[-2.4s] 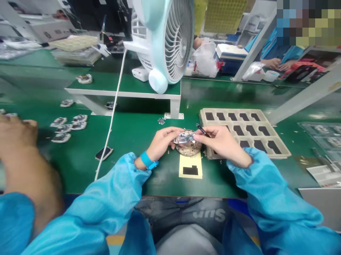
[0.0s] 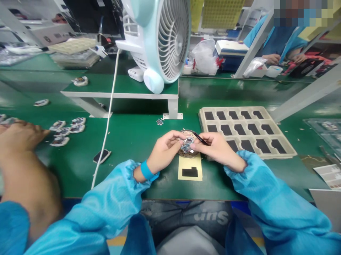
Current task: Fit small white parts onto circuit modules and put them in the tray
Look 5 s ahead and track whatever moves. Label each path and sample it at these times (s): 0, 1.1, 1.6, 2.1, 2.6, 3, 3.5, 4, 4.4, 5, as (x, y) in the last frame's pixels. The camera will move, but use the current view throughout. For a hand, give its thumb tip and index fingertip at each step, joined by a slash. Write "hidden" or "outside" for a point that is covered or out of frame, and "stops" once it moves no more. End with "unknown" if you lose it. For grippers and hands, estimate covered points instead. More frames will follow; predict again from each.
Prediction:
left hand: (185, 141)/(185, 139) (189, 145)/(186, 145) (187, 149)/(187, 134) (188, 148)/(187, 133) (188, 147)/(189, 132) (188, 146)/(187, 132) (189, 145)/(185, 132) (181, 136)/(185, 131) (190, 145)/(187, 136) (190, 145)/(189, 136)
right hand: (189, 147)/(194, 147) (193, 143)/(199, 145) (190, 142)/(195, 147) (190, 140)/(197, 145) (191, 140)/(197, 146) (190, 141)/(196, 139) (189, 143)/(193, 135) (189, 143)/(194, 134) (188, 144)/(190, 139) (190, 142)/(192, 144)

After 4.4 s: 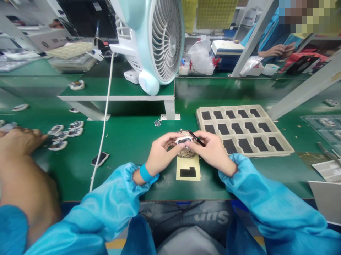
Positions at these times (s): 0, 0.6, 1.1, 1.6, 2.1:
black tweezers: (197, 138) (194, 139) (201, 133) (193, 145) (193, 147)

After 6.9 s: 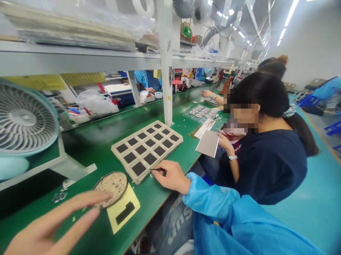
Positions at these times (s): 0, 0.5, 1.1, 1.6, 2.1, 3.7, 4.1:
black tweezers: (159, 170) (111, 180) (118, 187) (122, 186) (121, 188) (148, 170) (142, 169)
right hand: (153, 172)/(153, 172) (101, 189)/(120, 185) (109, 198)/(129, 188) (112, 196)/(132, 189) (112, 197)/(131, 191) (141, 176)/(142, 170) (137, 176)/(139, 173)

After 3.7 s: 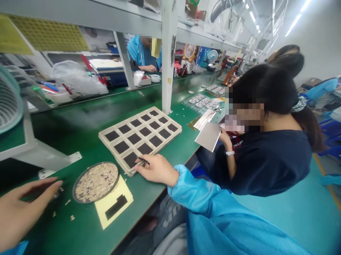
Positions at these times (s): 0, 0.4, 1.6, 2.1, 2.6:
black tweezers: (143, 161) (136, 160) (179, 155) (182, 157) (180, 156)
empty beige tray with black pockets: (142, 136) (142, 136) (150, 135) (145, 125) hidden
right hand: (136, 168)/(136, 161) (130, 168)/(133, 165) (171, 156)/(171, 158) (175, 156)/(173, 157) (172, 156)/(170, 159)

